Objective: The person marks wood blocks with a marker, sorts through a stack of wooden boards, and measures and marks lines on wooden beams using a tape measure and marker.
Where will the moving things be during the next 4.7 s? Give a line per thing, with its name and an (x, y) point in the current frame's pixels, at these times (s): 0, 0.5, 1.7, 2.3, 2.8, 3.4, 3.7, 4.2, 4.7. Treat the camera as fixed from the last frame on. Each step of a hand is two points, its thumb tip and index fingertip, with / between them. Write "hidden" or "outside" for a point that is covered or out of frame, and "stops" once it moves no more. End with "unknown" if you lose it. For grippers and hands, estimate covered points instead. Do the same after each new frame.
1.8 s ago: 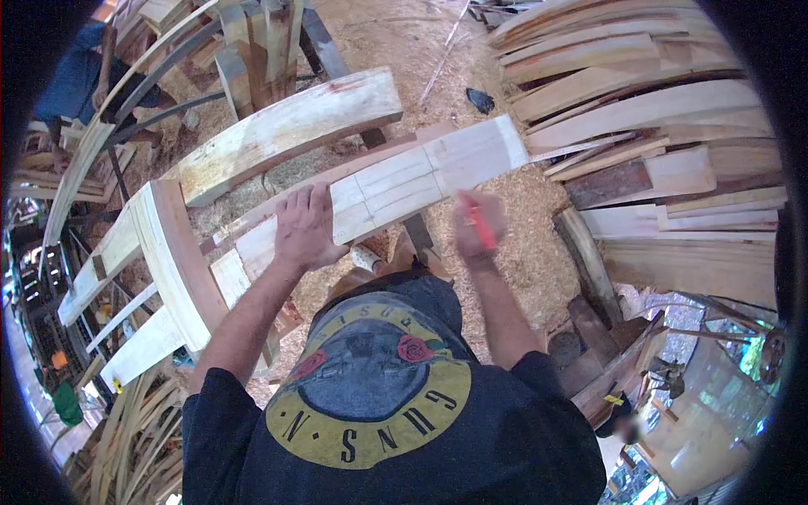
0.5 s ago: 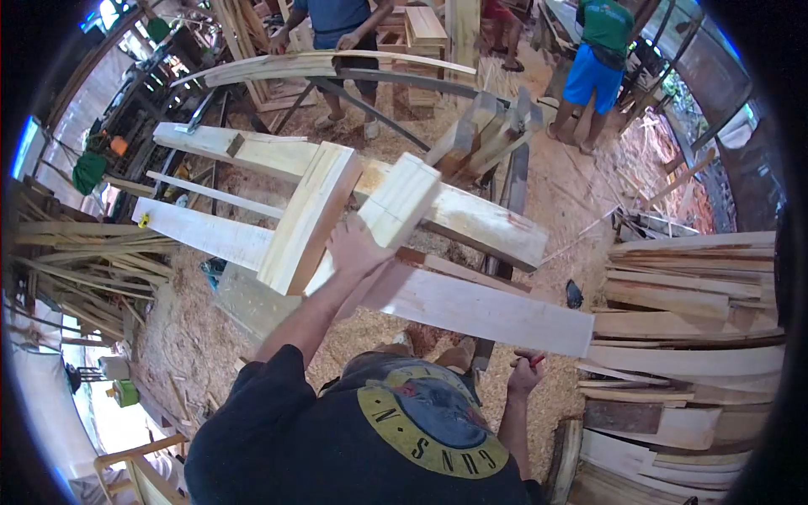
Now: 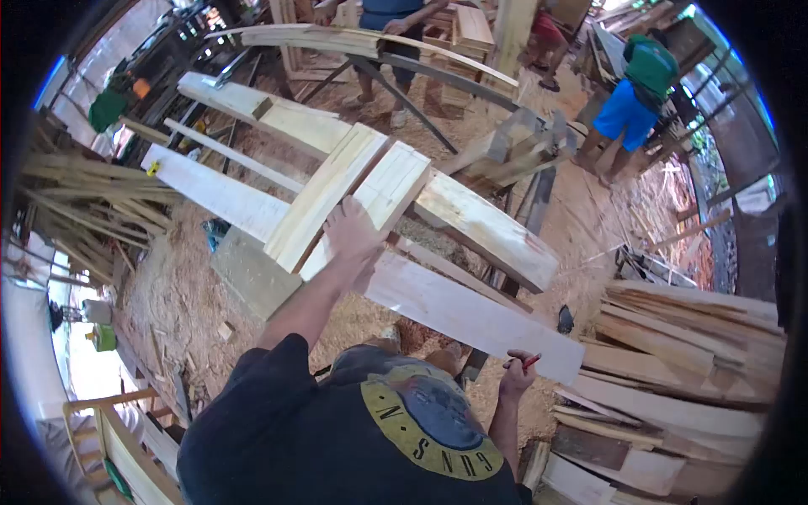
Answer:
red carpenter pencil: (525, 362) (483, 282) (400, 208) (408, 205) (403, 205) (403, 200) (404, 202) (478, 295) (490, 331)
left hand: (383, 229)/(355, 201) (316, 201)/(300, 194) (328, 217)/(300, 194) (329, 213)/(303, 193) (331, 209)/(305, 190) (333, 209)/(307, 191) (334, 210)/(310, 191) (321, 196)/(307, 188) (316, 195)/(305, 194)
right hand: (516, 361)/(514, 353) (466, 280)/(459, 281) (401, 190)/(381, 200) (409, 194)/(394, 200) (379, 200)/(387, 196) (381, 194)/(386, 194) (383, 199)/(387, 201) (470, 297)/(466, 299) (483, 323)/(474, 315)

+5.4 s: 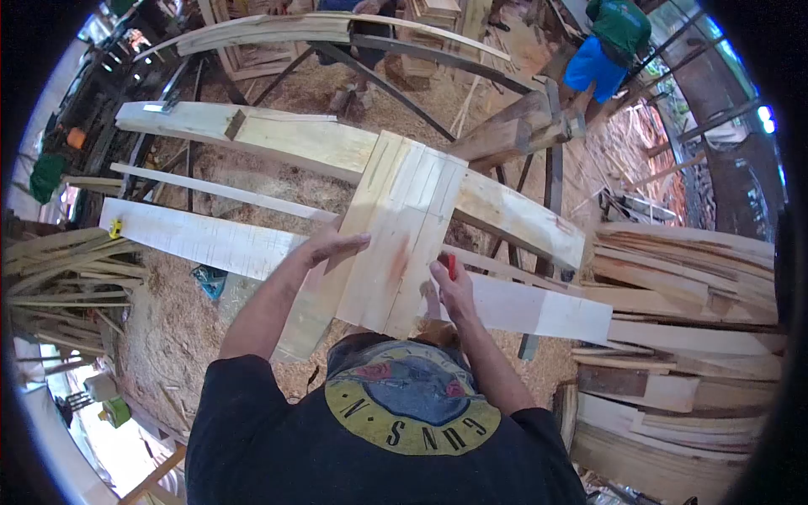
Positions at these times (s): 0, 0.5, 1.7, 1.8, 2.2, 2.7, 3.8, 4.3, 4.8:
red carpenter pencil: (452, 265) (440, 267) (456, 263) (427, 257) (370, 245) (368, 248) (374, 238) (401, 216) (423, 275)
pair of yellowish wood blocks: (355, 230) (365, 224) (369, 218) stops
left hand: (371, 239)/(365, 218) (370, 232)/(369, 216) (364, 280)/(337, 235) stops
right hand: (434, 264)/(438, 254) (419, 267)/(431, 256) (463, 251)/(439, 251) (421, 242)/(404, 245) (345, 250)/(345, 242) (346, 252)/(345, 245) (348, 241)/(349, 237) (373, 220)/(370, 218) (395, 273)/(396, 269)

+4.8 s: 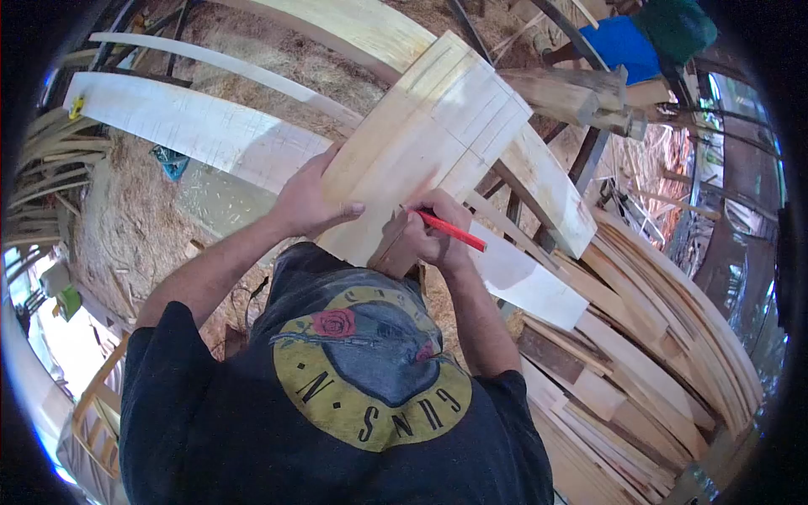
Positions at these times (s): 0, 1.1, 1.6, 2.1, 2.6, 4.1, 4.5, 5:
red carpenter pencil: (447, 229) (423, 207) (460, 210) (443, 221) (439, 218) (475, 237) (468, 239) (469, 242)
right hand: (411, 213)/(414, 208) (391, 188)/(396, 183) (426, 200)/(426, 197) (415, 212)/(420, 206) (412, 211)/(419, 207) (443, 226)/(445, 222) (439, 233)/(446, 226) (437, 236)/(444, 230)

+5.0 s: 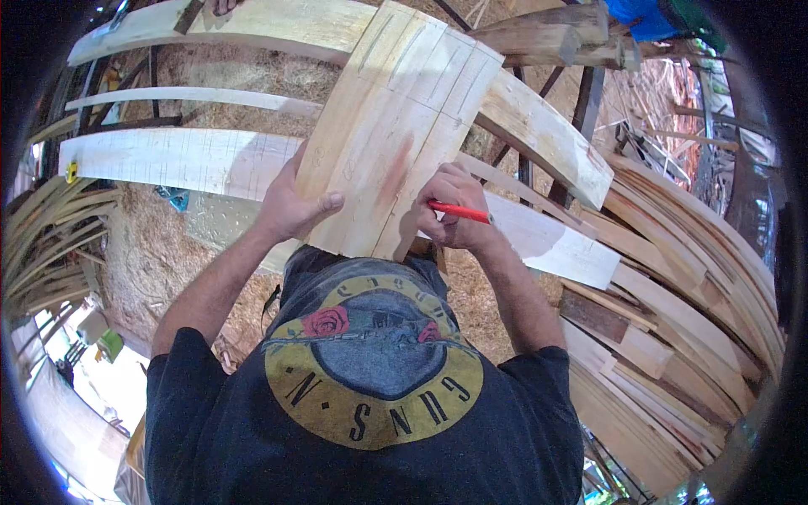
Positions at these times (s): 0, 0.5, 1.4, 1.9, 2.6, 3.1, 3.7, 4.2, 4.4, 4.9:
red carpenter pencil: (458, 211) (462, 205) (498, 182) (470, 143) (577, 218) (605, 387) (616, 398) (634, 402) (636, 400) (619, 389)
pair of pale wood blocks with reddish stain: (417, 140) (417, 140) (417, 140) (426, 143) (557, 241) (605, 393) (627, 391) (648, 385) (651, 386) (627, 383)
pair of yellowish wood blocks: (356, 116) (356, 116) (356, 116) (359, 115) (526, 167) (624, 375) (648, 374) (667, 365) (671, 365) (644, 361)
left hand: (344, 198)/(319, 141) (345, 197)/(322, 143) (312, 105)/(327, 112) (372, 62)/(394, 76) (547, 116)/(548, 115) (655, 342)/(649, 341) (670, 359)/(660, 360) (682, 347)/(671, 349) (680, 346)/(672, 350) (651, 347)/(644, 351)
right hand: (424, 211)/(428, 204) (434, 197)/(431, 190) (483, 158)/(480, 152) (468, 122)/(433, 112) (591, 202)/(572, 172) (619, 383)/(627, 366) (628, 393)/(635, 378) (644, 397)/(650, 380) (647, 389)/(652, 378) (626, 380)/(629, 374)

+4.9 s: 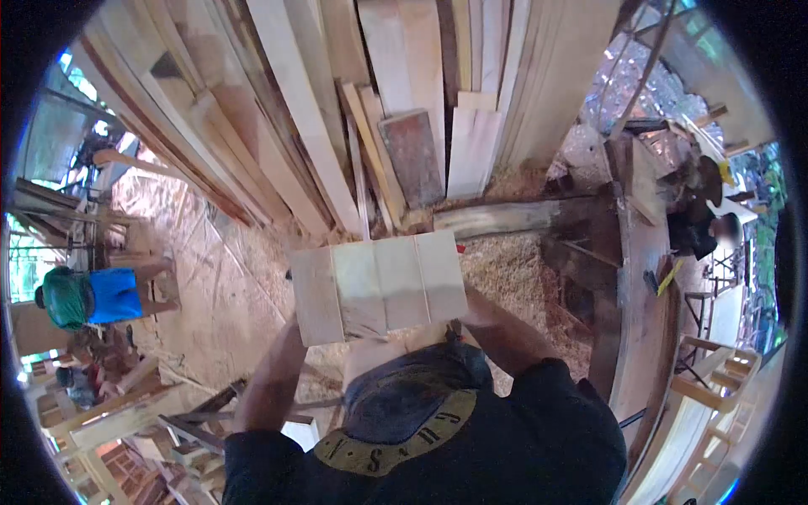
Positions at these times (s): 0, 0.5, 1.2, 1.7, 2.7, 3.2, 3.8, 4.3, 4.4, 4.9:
red carpenter pencil: (460, 249) (447, 215) (450, 189) (446, 182) (443, 194) (437, 186) hidden hidden hidden hidden
pair of pale wood blocks with reddish stain: (420, 280) (420, 263) (439, 223) (436, 218) (423, 220) (416, 189) (415, 197) stops
pair of yellowish wood blocks: (338, 293) (366, 262) (397, 221) (398, 215) (386, 216) (390, 188) stops
left hand: (312, 261)/(338, 253) (361, 224)/(376, 225) (391, 190)/(398, 189) (391, 190)/(396, 190) (390, 194)/(391, 196) (386, 189)/(381, 192) (364, 240)/(361, 248) (348, 348)/(352, 361) (332, 334)/(353, 344) (283, 349)/(286, 350)
right hand: (426, 245)/(411, 242) (431, 217)/(427, 211) (438, 189)/(435, 186) (435, 185)/(434, 180) (431, 194)/(428, 194) (430, 180)/(433, 181) (469, 271)/(472, 275) (484, 254)/(481, 257) (488, 228)/(481, 233) (452, 241)/(449, 256)

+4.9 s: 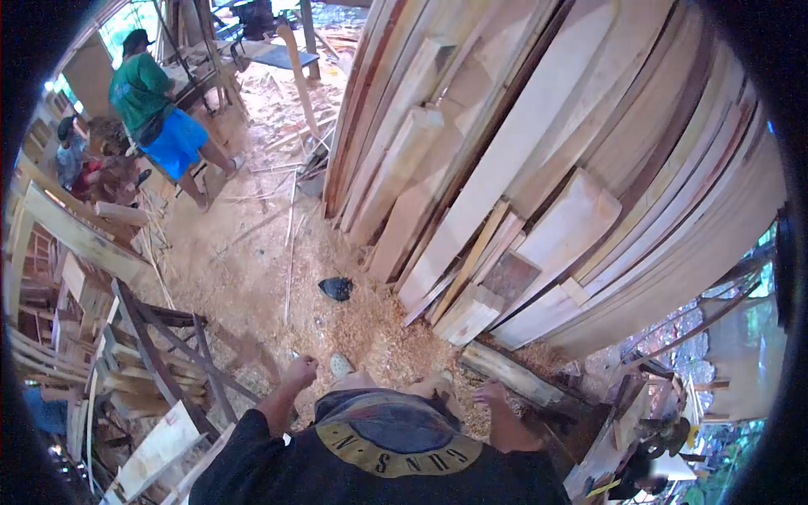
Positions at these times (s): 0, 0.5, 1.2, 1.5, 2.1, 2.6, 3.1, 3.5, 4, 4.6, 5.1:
red carpenter pencil: hidden hidden hidden (461, 112) (457, 44) (440, 37) (435, 36) (433, 43) (427, 47) (417, 45) (390, 35)
long wooden beam with reddish side: (391, 126) (391, 126) (391, 126) (391, 126) (419, 139) (422, 142) (420, 145) (426, 149) (442, 174) (418, 155) (411, 141)
left hand: (318, 362)/(316, 363) (279, 358)/(279, 362) (295, 244)/(291, 245) (316, 174)/(313, 175) (285, 181)/(285, 183) (296, 173)/(296, 175) (302, 148)/(304, 150) (324, 146)/(327, 144) (372, 145)/(382, 141) (315, 152)/(315, 148) (321, 118)/(324, 114)
right hand: (490, 376)/(479, 384) (431, 327)/(437, 332) (446, 183)/(453, 180) (452, 104)/(458, 103) (438, 35)/(456, 47) (429, 32)/(442, 44) (423, 38)/(434, 50) (419, 45)/(432, 56) (413, 45)/(429, 53) (401, 44)/(421, 53) (372, 32)/(394, 41)

